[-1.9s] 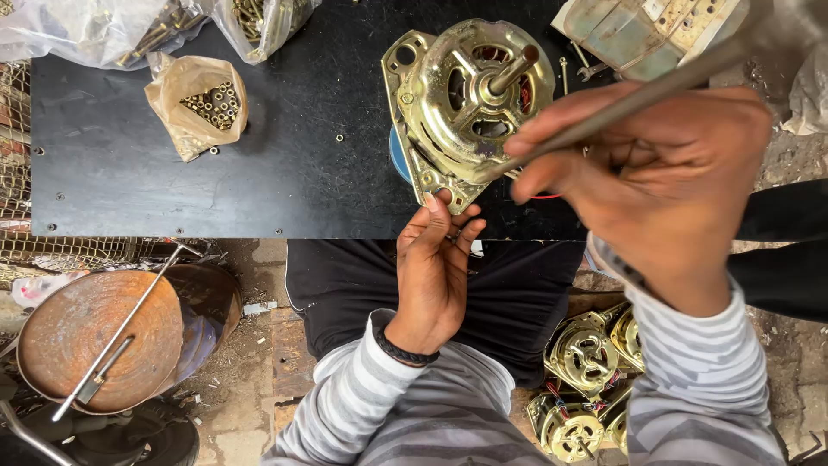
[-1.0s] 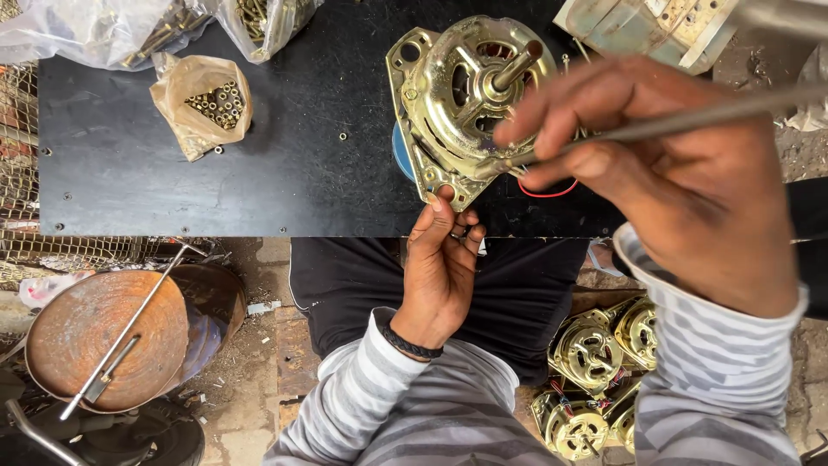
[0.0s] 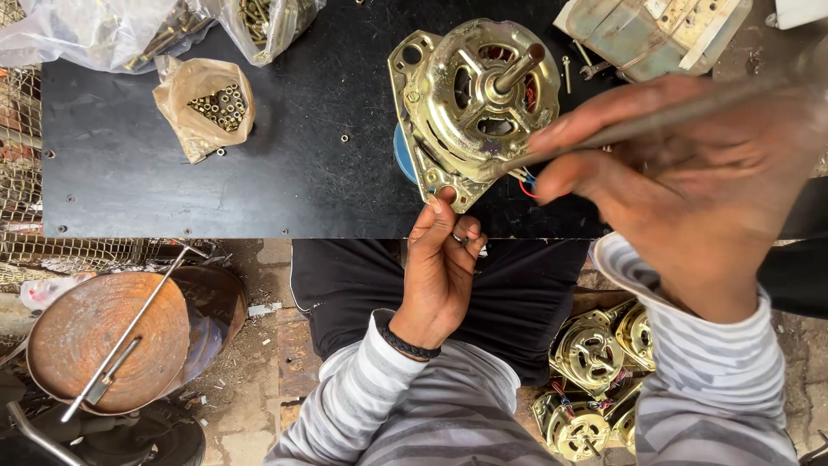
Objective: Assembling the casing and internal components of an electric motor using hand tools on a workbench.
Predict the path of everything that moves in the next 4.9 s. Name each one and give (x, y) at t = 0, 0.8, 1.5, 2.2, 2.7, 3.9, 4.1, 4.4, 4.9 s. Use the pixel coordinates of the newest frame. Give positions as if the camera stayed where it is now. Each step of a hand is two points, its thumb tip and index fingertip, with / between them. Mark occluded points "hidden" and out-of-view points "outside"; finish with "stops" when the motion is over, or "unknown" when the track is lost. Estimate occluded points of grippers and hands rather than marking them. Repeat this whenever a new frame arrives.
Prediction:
brass-cased electric motor with wires: (477, 105) (476, 104) (481, 96) (479, 7) (500, 44) (475, 160) (475, 160) (475, 158) (480, 154)
T-handle socket wrench: (634, 127) (635, 104) (511, 261) (484, 98) (566, 170) (660, 219) (631, 262) (551, 252) (542, 252)
blue plastic spool: (405, 151) (405, 151) (405, 151) (444, 49) hidden (481, 31) stops
left hand: (436, 203)/(455, 192) (437, 203)/(457, 194) (468, 92)/(408, 9) (454, 8)/outside unknown
right hand: (543, 139)/(566, 136) (572, 117)/(560, 132) (478, 235)/(498, 191) (499, 61)/(489, 51) (539, 72)/(538, 76) (826, 289)/(790, 274) (823, 390)/(759, 409) (698, 323)/(634, 356) (673, 327)/(607, 320)

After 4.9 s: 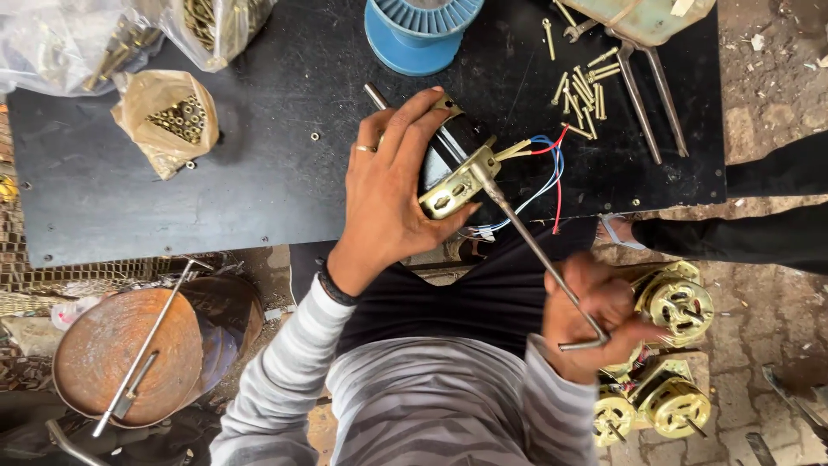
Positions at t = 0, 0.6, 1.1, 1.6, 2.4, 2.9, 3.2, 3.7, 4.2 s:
brass-cased electric motor with wires: (446, 153) (447, 156) (448, 162) (449, 161) (450, 165) (447, 155) (449, 150) (451, 169) (435, 129)
T-handle socket wrench: (533, 246) (546, 238) (546, 251) (556, 245) (561, 247) (554, 237) (546, 224) (545, 252) (556, 204)
left hand: (468, 212)/(449, 117) (477, 198)/(441, 117) (478, 195)/(448, 117) (478, 197)/(449, 118) (481, 201)/(453, 118) (476, 189)/(446, 109) (473, 183)/(440, 104) (477, 207)/(454, 125) (459, 168)/(424, 87)
right hand: (679, 323)/(606, 317) (639, 304)/(632, 286) (625, 312)/(599, 313) (634, 327)/(644, 299) (640, 320)/(644, 299) (642, 313)/(645, 294) (603, 294)/(599, 261) (591, 296)/(582, 289) (606, 266)/(636, 236)

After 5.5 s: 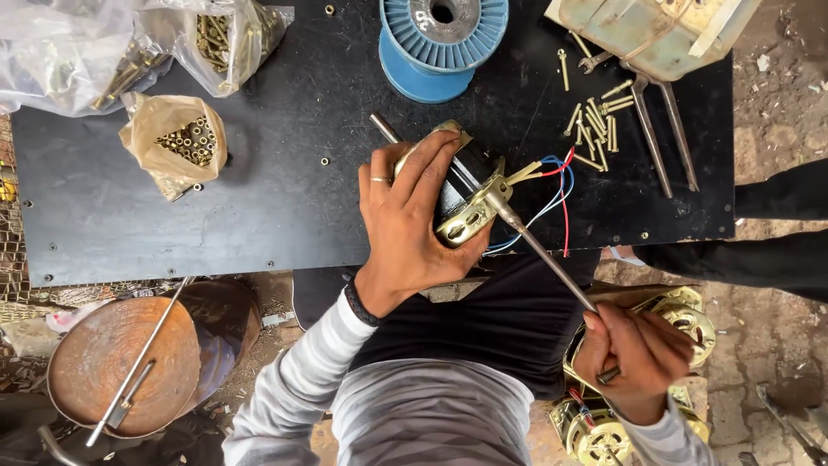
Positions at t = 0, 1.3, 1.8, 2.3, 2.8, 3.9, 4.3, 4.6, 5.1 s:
brass-cased electric motor with wires: (455, 184) (445, 185) (445, 178) (449, 173) (449, 176) (455, 179) (458, 179) (455, 181) (441, 161)
T-handle socket wrench: (546, 259) (497, 296) (498, 297) (514, 295) (511, 302) (520, 293) (509, 287) (506, 294) (500, 298)
left hand: (486, 217)/(455, 138) (475, 231)/(392, 208) (471, 234)/(392, 208) (476, 232)/(398, 203) (481, 219)/(397, 193) (481, 227)/(397, 193) (480, 232)/(401, 193) (478, 235)/(392, 190) (479, 210)/(387, 169)
right hand: (594, 310)/(599, 301) (540, 340)/(544, 321) (581, 331)/(572, 319) (616, 354)/(573, 345) (611, 358)/(629, 330) (571, 368)/(585, 317) (554, 319)/(558, 299) (556, 307)/(539, 321) (534, 410)/(562, 353)

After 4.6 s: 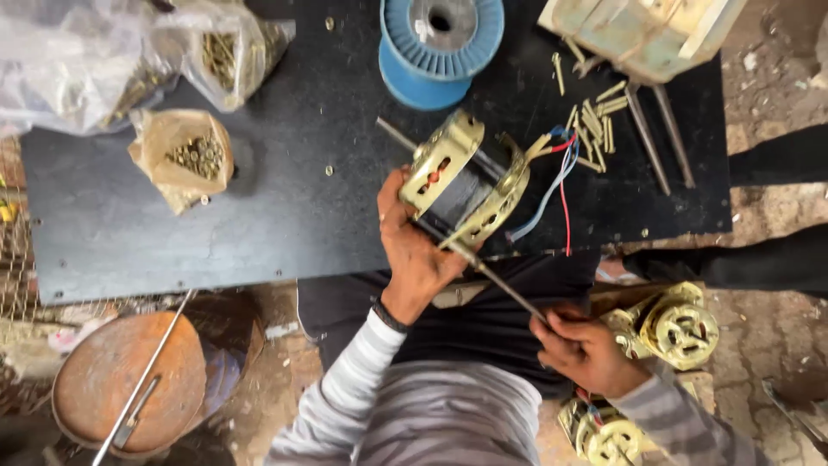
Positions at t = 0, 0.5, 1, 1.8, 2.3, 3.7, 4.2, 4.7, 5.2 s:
brass-cased electric motor with wires: (463, 179) (450, 160) (461, 176) (457, 173) (456, 169) (462, 182) (458, 172) (452, 161) (455, 168)
T-handle socket wrench: (511, 293) (507, 290) (512, 290) (517, 281) (510, 279) (506, 291) (513, 283) (512, 272) (505, 279)
left hand: (485, 231)/(404, 186) (486, 207)/(399, 167) (486, 229)/(408, 194) (482, 216)/(401, 184) (485, 222)/(406, 190) (486, 233)/(413, 192) (480, 220)/(403, 189) (477, 223)/(398, 189) (480, 219)/(391, 182)
right hand: (561, 304)/(544, 319) (542, 399)/(568, 338) (562, 323)/(552, 321) (563, 329)/(573, 314) (568, 311)/(551, 324) (565, 309)/(546, 292) (558, 312)/(574, 283) (563, 303)/(553, 278) (575, 334)/(591, 284)

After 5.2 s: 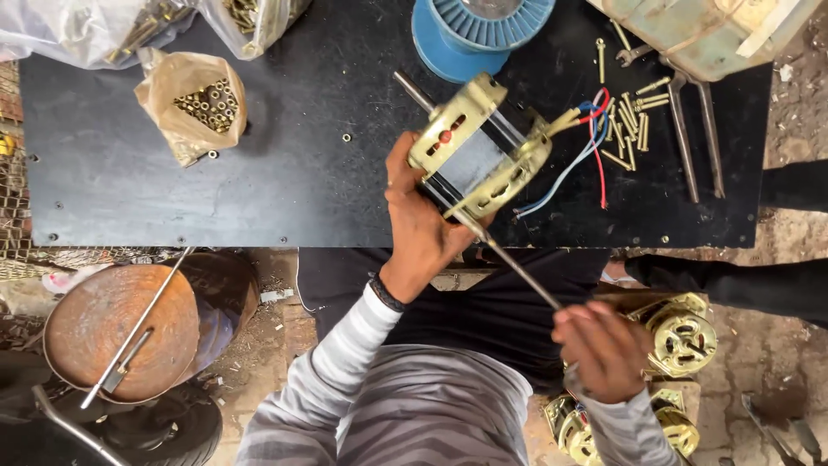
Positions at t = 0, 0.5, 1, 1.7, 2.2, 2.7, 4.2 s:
T-handle socket wrench: (520, 272) (516, 265) (529, 259) (527, 271) (620, 278) (576, 175) (574, 140)
left hand: (499, 206)/(409, 159) (500, 215)/(426, 177) (500, 205)/(419, 173) (498, 200)/(416, 171) (222, 162)/(228, 151) (201, 124)/(207, 119) (426, 222)/(404, 173)
right hand: (590, 335)/(612, 284) (574, 281)/(553, 264) (543, 303)/(576, 278) (577, 303)/(550, 314) (639, 323)/(615, 322) (601, 227)/(600, 218) (478, 225)/(487, 219)

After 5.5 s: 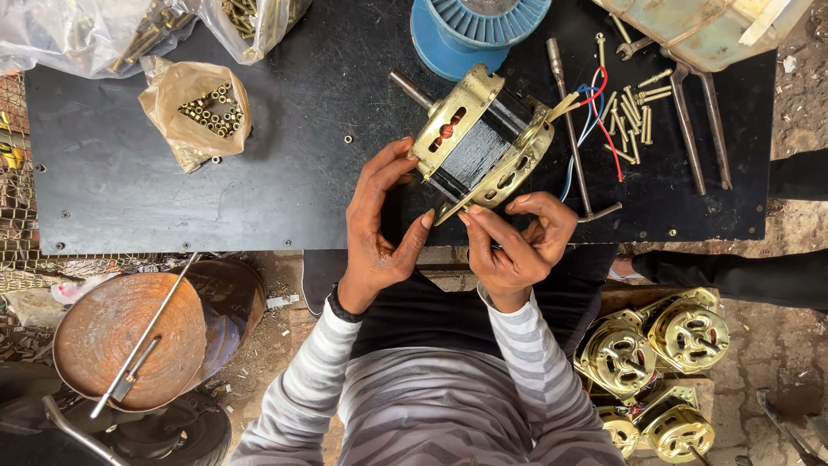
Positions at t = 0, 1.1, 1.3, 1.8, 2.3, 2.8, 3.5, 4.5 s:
left hand: (434, 213)/(413, 161) (461, 218)/(415, 170) (456, 218)/(413, 164) (446, 220)/(418, 167) (446, 220)/(416, 164) (447, 221)/(417, 164) (448, 220)/(418, 163) (394, 103)/(396, 79)
right hand: (465, 210)/(475, 210) (461, 212)/(477, 206) (464, 210)/(473, 207) (464, 208)/(474, 205) (481, 210)/(469, 212) (470, 211)/(468, 207) (480, 209)/(516, 174) (570, 153)/(594, 130)

